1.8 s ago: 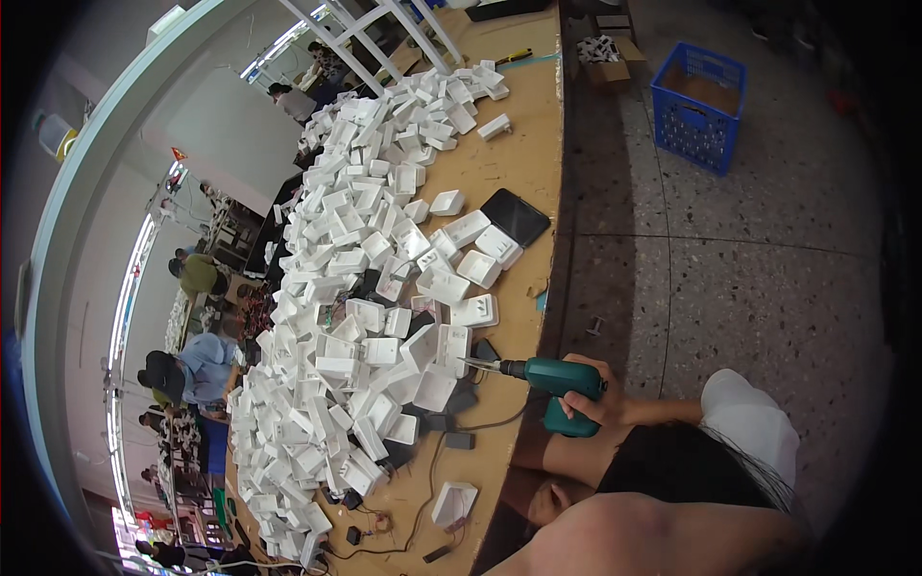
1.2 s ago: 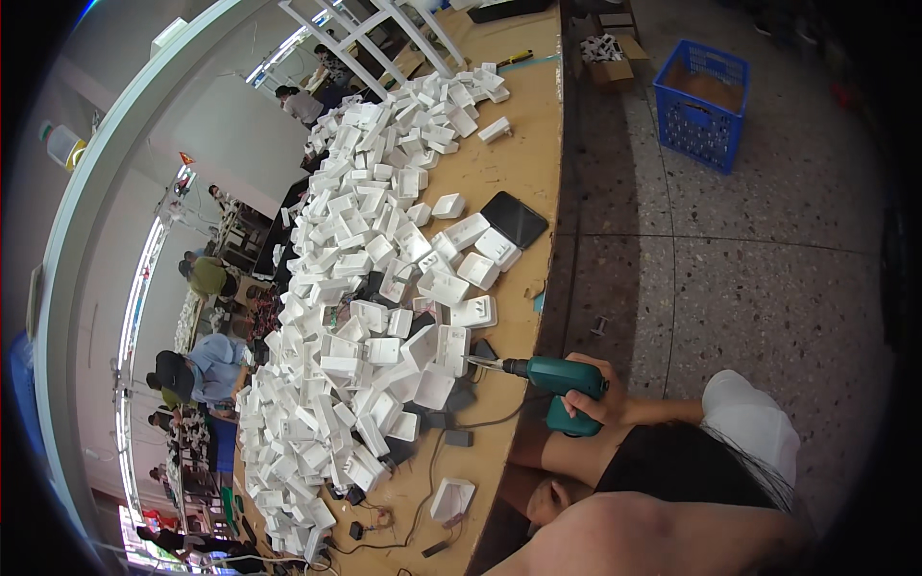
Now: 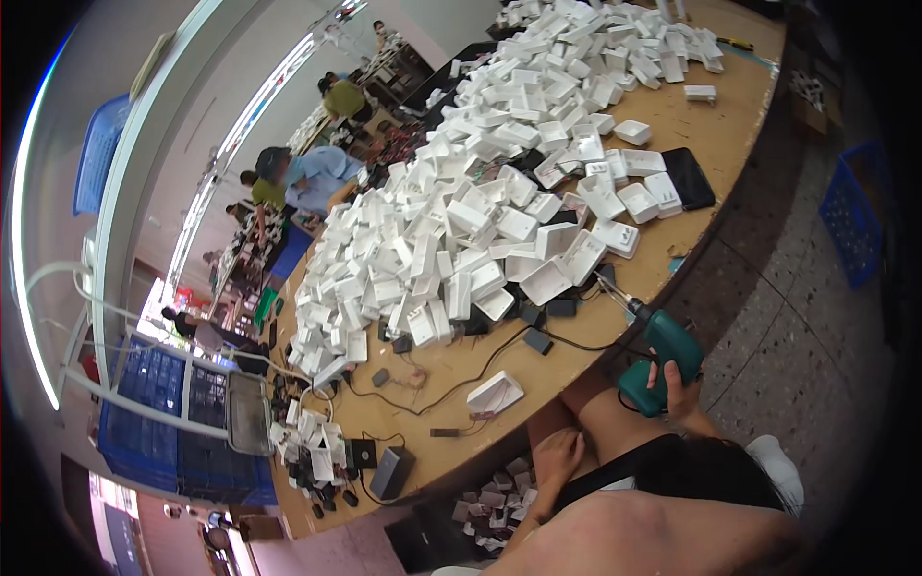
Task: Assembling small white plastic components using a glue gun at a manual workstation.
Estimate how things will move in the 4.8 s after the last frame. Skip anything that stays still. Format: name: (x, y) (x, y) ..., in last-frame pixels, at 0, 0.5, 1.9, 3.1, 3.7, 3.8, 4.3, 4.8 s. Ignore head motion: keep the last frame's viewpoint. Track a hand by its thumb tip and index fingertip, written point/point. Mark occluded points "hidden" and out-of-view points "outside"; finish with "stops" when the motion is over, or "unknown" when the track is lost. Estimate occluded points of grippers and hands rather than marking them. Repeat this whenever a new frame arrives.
green soldering gun: (671, 344) (676, 342) (744, 364) (775, 379) (763, 383) (751, 383) (673, 402) (577, 354)
small black battery with wires: (444, 432) (444, 432) (444, 432) (420, 416) (430, 414) (435, 416) (441, 419) (456, 418)
left hand: (579, 435)/(576, 435) (582, 435)/(578, 435) (289, 361)/(263, 353) (384, 411)/(387, 403) (402, 411)/(401, 402) (410, 413)/(406, 404) (437, 414)/(431, 406) (461, 414)/(449, 405)
right hand: (664, 362)/(660, 351) (675, 360)/(660, 346) (740, 377)/(722, 357) (756, 388)/(750, 372) (746, 391)/(736, 379) (737, 392)/(727, 378) (672, 409)/(660, 389) (582, 361)/(573, 341)

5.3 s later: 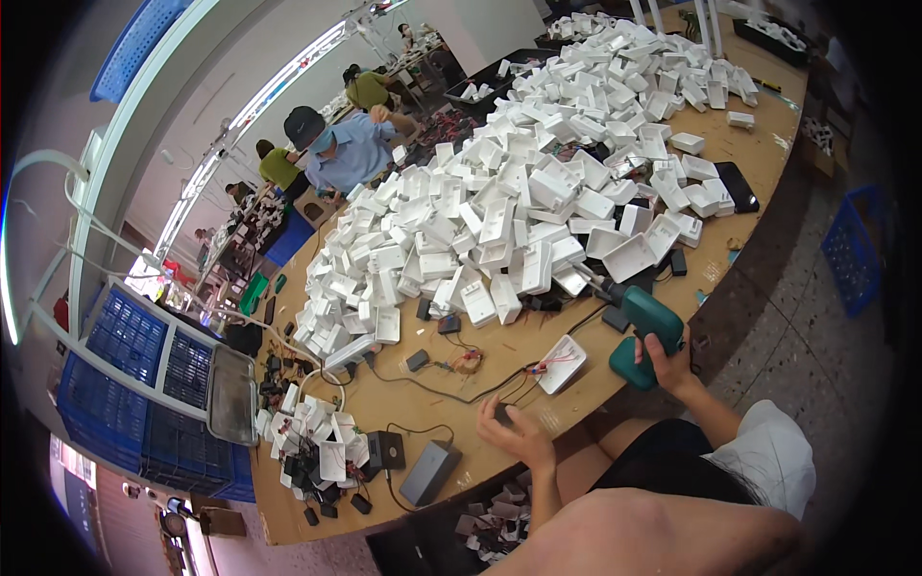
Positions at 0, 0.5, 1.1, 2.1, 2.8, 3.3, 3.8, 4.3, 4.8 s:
green soldering gun: (650, 320) (623, 326) stops
small black battery with wires: (501, 413) (488, 419) (486, 423) (493, 420) (494, 426) stops
left hand: (511, 410)/(496, 401) (492, 415)/(479, 410) (493, 412)/(480, 410) (502, 412)/(489, 407) (506, 418)/(494, 413) stops
right hand: (643, 333)/(639, 325) (605, 359)/(609, 333) (599, 369)/(602, 335) (763, 259)/(734, 249) (759, 125)/(743, 179) (709, 122)/(732, 166) (728, 137)/(751, 187) (727, 153)/(750, 200) (708, 144)/(736, 187)

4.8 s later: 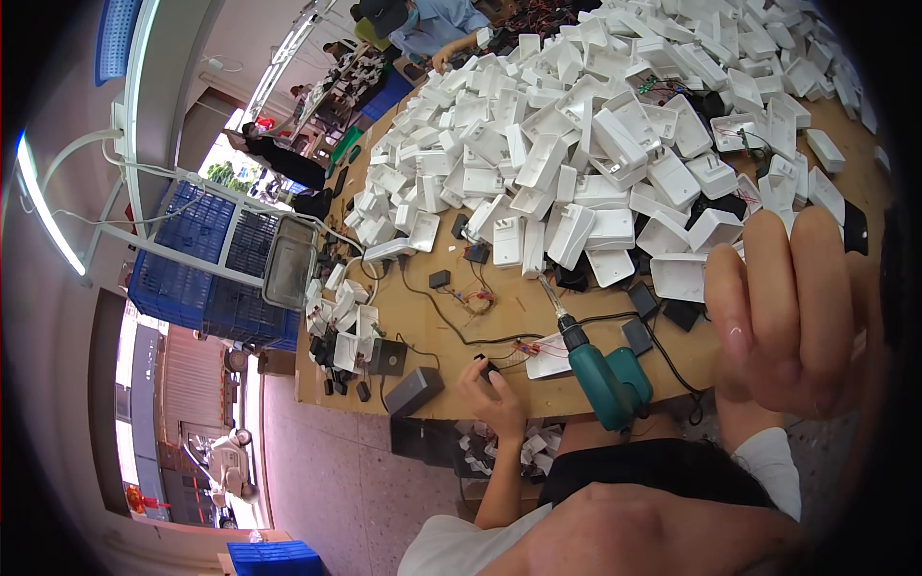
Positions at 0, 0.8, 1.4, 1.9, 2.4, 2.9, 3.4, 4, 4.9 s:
green soldering gun: (602, 382) (602, 382) (602, 382) (602, 382) (602, 382) (602, 382) (609, 378) (688, 435) (696, 453)
white plastic case with red wires: (547, 356) (547, 356) (547, 356) (547, 356) (545, 336) (346, 376) hidden hidden hidden
small black battery with wires: (486, 369) (485, 369) (491, 371) (439, 386) (393, 398) (353, 407) hidden hidden hidden
white plastic case: (507, 240) (507, 240) (507, 240) (507, 240) (507, 240) (507, 240) (507, 240) (504, 231) (582, 369)
left hand: (492, 374)/(484, 363) (492, 375)/(483, 364) (499, 370)/(488, 360) (532, 362)/(501, 339) (552, 348)/(527, 313) (361, 384)/(347, 368) (359, 287)/(343, 270) (514, 234)/(488, 219) (573, 363)/(579, 337)
right hand: (826, 322)/(806, 413) (786, 431)/(766, 492) (861, 399)/(842, 465) (631, 546)/(635, 539) (657, 434)/(658, 416) (635, 409)/(666, 370) (631, 357)/(637, 339) (691, 403)/(692, 381) (698, 427)/(705, 399)

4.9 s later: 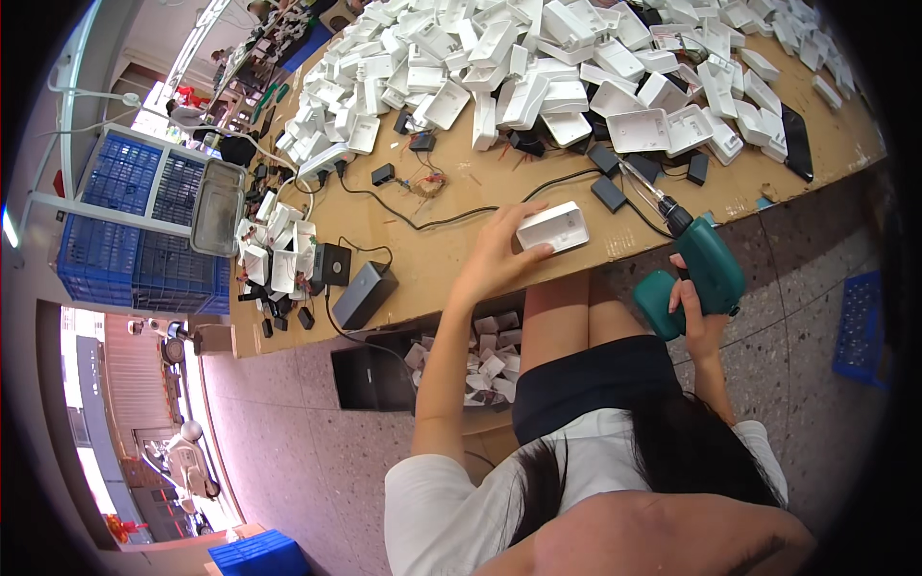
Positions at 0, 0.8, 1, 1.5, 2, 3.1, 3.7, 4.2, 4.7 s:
green soldering gun: (707, 266) (712, 270) (707, 272) (689, 286) (654, 305) (634, 288) (630, 289) (627, 291) (634, 297)
small black battery with wires: (382, 174) (389, 179) (408, 243) (461, 272) (476, 273) (479, 273) (480, 273) (481, 274) hidden
left hand: (539, 234)/(541, 206) (344, 163)/(346, 164) (339, 190)/(344, 189) (527, 243)/(524, 237) (558, 241)/(552, 238) (560, 232)/(553, 232) stops
right hand: (682, 284)/(681, 256) (686, 290)/(680, 263) (679, 294)/(673, 268) (670, 315)/(664, 291) (640, 337)/(647, 315) (626, 324)/(635, 308) stops

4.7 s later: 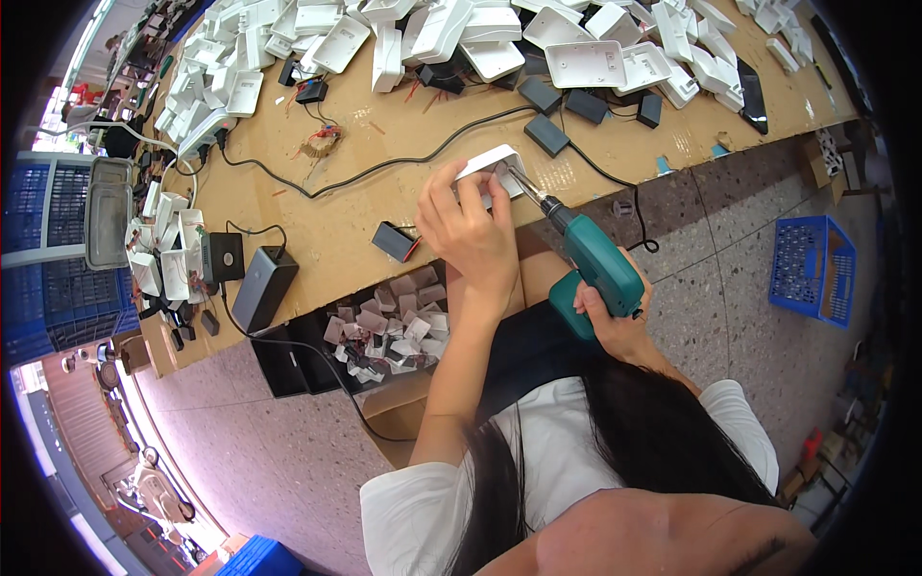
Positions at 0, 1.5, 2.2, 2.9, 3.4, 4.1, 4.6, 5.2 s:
green soldering gun: (601, 265) (595, 258) (603, 266) (633, 274) (641, 278) (642, 280) (645, 283) (607, 263)
right hand: (575, 289)/(583, 265) (573, 282)/(576, 269) (580, 288)/(582, 272) (607, 293)/(600, 265) (615, 296)/(607, 268) (616, 297)/(608, 273) (617, 300)/(609, 275) (583, 287)/(587, 276)

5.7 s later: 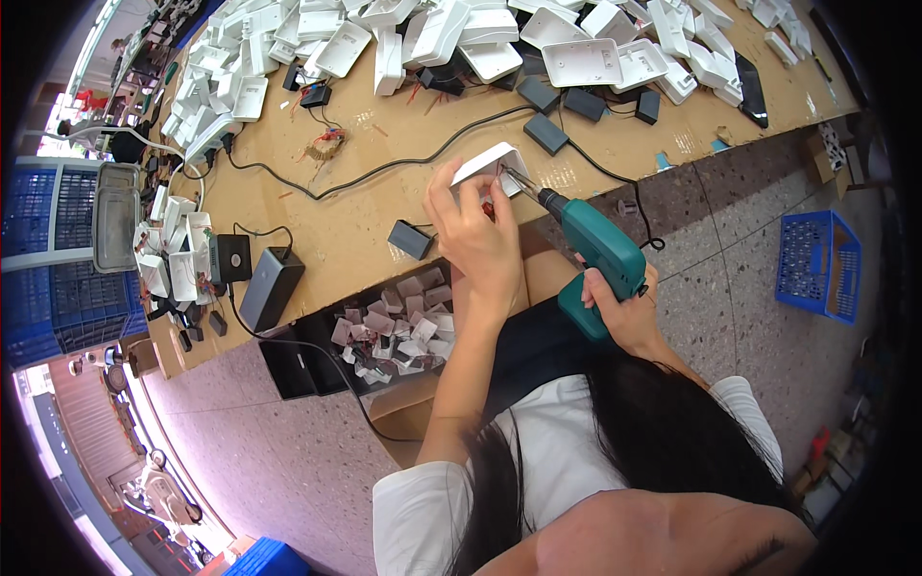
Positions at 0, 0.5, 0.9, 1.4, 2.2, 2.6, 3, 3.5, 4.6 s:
green soldering gun: (601, 249) (600, 248) (597, 250) (595, 255) (621, 267) (661, 261) (669, 248) (664, 228) (671, 239)
white plastic case: (490, 167) (490, 166) (490, 166) (491, 167) (492, 168) (494, 168) (498, 172) (193, 203) hidden
white plastic case: (343, 49) (343, 49) (343, 49) (343, 49) (343, 49) (343, 49) (343, 49) (343, 49) (375, 121)
left hand: (491, 183)/(490, 183) (493, 183)/(489, 183) (493, 183)/(488, 182) (494, 183)/(488, 183) (496, 183)/(489, 183) (494, 184)/(487, 184) (505, 195)/(462, 163) (199, 216)/(187, 215) (341, 131)/(340, 119)
right hand: (581, 273)/(586, 263) (580, 273)/(586, 264) (576, 279)/(585, 270) (572, 281)/(583, 270) (592, 291)/(593, 274) (637, 283)/(624, 253) (653, 269)/(640, 237) (649, 248)/(635, 214) (657, 256)/(643, 227)

